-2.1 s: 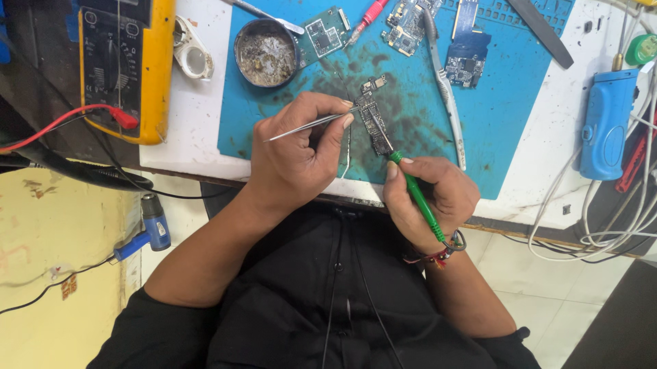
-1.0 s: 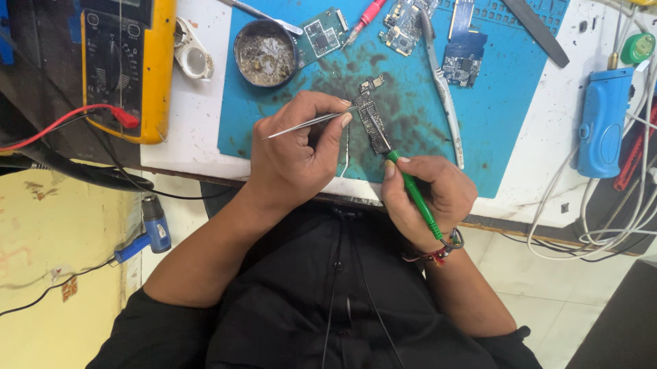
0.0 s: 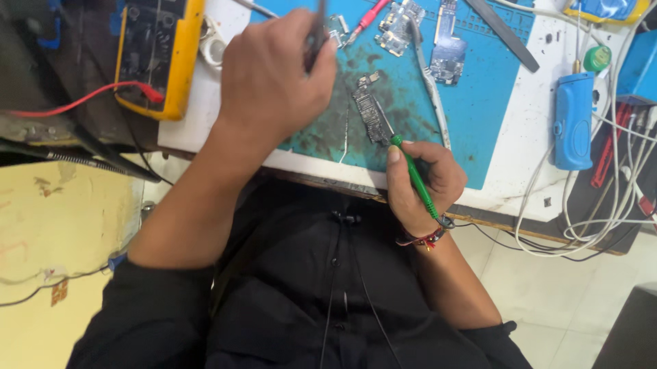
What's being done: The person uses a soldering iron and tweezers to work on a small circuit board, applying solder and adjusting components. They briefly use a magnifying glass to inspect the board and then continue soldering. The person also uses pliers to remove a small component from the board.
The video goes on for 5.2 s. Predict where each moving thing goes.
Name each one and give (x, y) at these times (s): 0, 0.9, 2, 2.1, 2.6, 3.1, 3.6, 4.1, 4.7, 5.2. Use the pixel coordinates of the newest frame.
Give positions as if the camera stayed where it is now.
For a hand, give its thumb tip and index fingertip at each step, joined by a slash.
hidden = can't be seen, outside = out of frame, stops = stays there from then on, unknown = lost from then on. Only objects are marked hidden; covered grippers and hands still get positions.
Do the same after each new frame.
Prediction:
green soldering iron: (412, 169) (404, 156) (414, 144) (418, 156) (408, 158) (405, 158) stops
white folding magnifier loupe: (211, 46) (243, 44) (338, 102) (344, 109) (349, 112) stops
left hand: (332, 42)/(320, 31) (246, 62)/(237, 30) (348, 114)/(334, 79) (353, 117)/(341, 84) (356, 115)/(347, 85) stops
right hand: (398, 148)/(409, 147) (376, 142)/(394, 117) (406, 138)/(415, 116) (404, 137)/(412, 125) (389, 141)/(401, 136) (385, 141)/(400, 137) (384, 140)/(396, 136) stops

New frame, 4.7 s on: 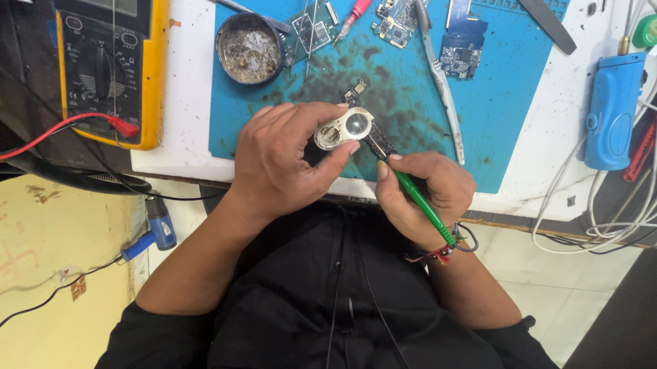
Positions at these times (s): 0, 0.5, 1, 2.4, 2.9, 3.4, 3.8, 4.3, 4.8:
green soldering iron: (408, 186) (407, 185) (406, 186) (440, 169) (424, 177) (421, 175) stops
right hand: (383, 165)/(396, 162) (383, 164)/(396, 161) (383, 163)/(396, 161) (411, 149)/(422, 142) (399, 153)/(409, 149) (396, 151)/(406, 148) stops

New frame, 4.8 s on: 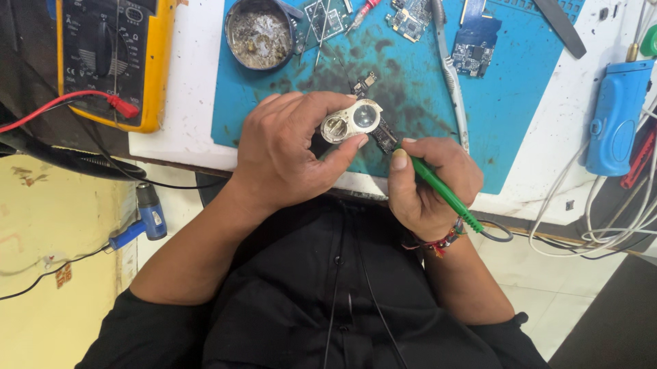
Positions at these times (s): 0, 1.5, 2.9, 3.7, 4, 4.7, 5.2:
green soldering iron: (426, 174) (425, 173) (423, 176) (430, 181) (419, 179) (414, 182) (410, 181)
white folding magnifier loupe: (352, 121) (352, 121) (352, 122) (298, 67) (294, 62) stops
narrow black circuit board: (383, 131) (383, 131) (383, 131) (383, 131) (372, 119) (371, 112) (370, 112)
left hand: (362, 135)/(349, 103) (363, 135)/(351, 103) (363, 136)/(351, 105) (312, 106)/(294, 66) (350, 142)/(354, 119) (352, 138)/(355, 117) (351, 137)/(355, 113)
right hand: (402, 149)/(412, 146) (400, 148)/(413, 146) (400, 151)/(410, 148) (409, 155)/(423, 150) (403, 161)/(416, 154) (398, 164)/(413, 158) (394, 164)/(407, 161)

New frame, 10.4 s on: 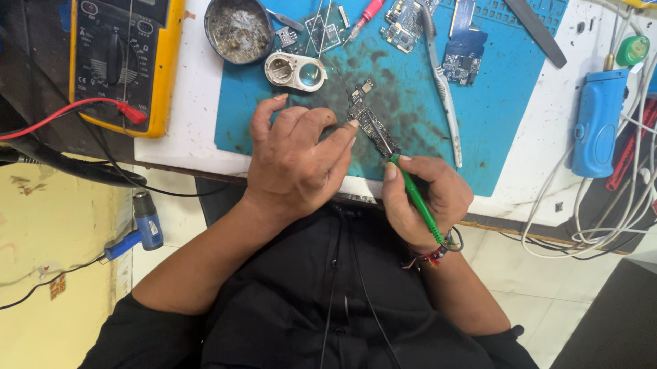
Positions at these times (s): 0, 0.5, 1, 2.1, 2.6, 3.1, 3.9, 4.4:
green soldering iron: (408, 179) (409, 181) (404, 187) (414, 186) (410, 202) (437, 194) (412, 190) (410, 189)
narrow black circuit board: (369, 120) (369, 120) (369, 121) (370, 125) (379, 134) (377, 135) (373, 118) (373, 117)
left hand: (349, 144)/(353, 124) (349, 144)/(354, 124) (349, 145)/(353, 125) (350, 147)/(353, 128) (353, 148)/(360, 113) (366, 151)/(361, 119) (357, 141)/(353, 117) (358, 139)/(351, 117)
right hand: (393, 164)/(407, 162) (396, 164)/(409, 163) (392, 169)/(405, 167) (404, 165)/(413, 162) (392, 181)/(398, 155) (428, 180)/(437, 162) (398, 173)/(413, 173) (395, 174)/(411, 172)

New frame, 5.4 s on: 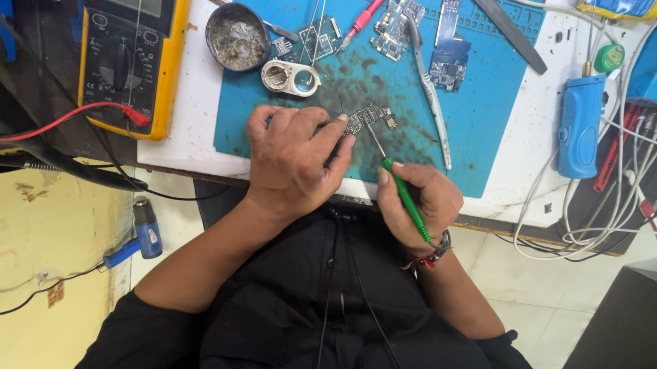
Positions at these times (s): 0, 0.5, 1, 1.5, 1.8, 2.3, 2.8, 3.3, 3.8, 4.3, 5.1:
green soldering iron: (398, 183) (398, 185) (397, 184) (399, 180) (397, 180) (397, 180) (406, 184) (408, 193) (401, 187) stops
metal tweezers: (315, 28) (315, 28) (315, 28) (315, 28) (315, 28) (315, 28) (315, 28) (325, 0) (138, 56) (148, 58) (154, 77)
left hand: (350, 141)/(344, 120) (348, 140)/(344, 121) (349, 143)/(345, 122) (350, 141)/(343, 122) (350, 142)/(343, 121) (349, 143)/(343, 122) (354, 142)/(342, 114) (340, 4)/(311, 4) (185, 38)/(171, 43) (193, 40)/(176, 51) (201, 56)/(187, 59)
right hand: (385, 171)/(399, 168) (384, 171)/(399, 169) (383, 170)/(396, 168) (385, 168)/(399, 165) (384, 167)/(397, 165) (384, 168)/(397, 166) (394, 172)/(407, 168) (395, 180)/(408, 174) (388, 174)/(401, 171) stops

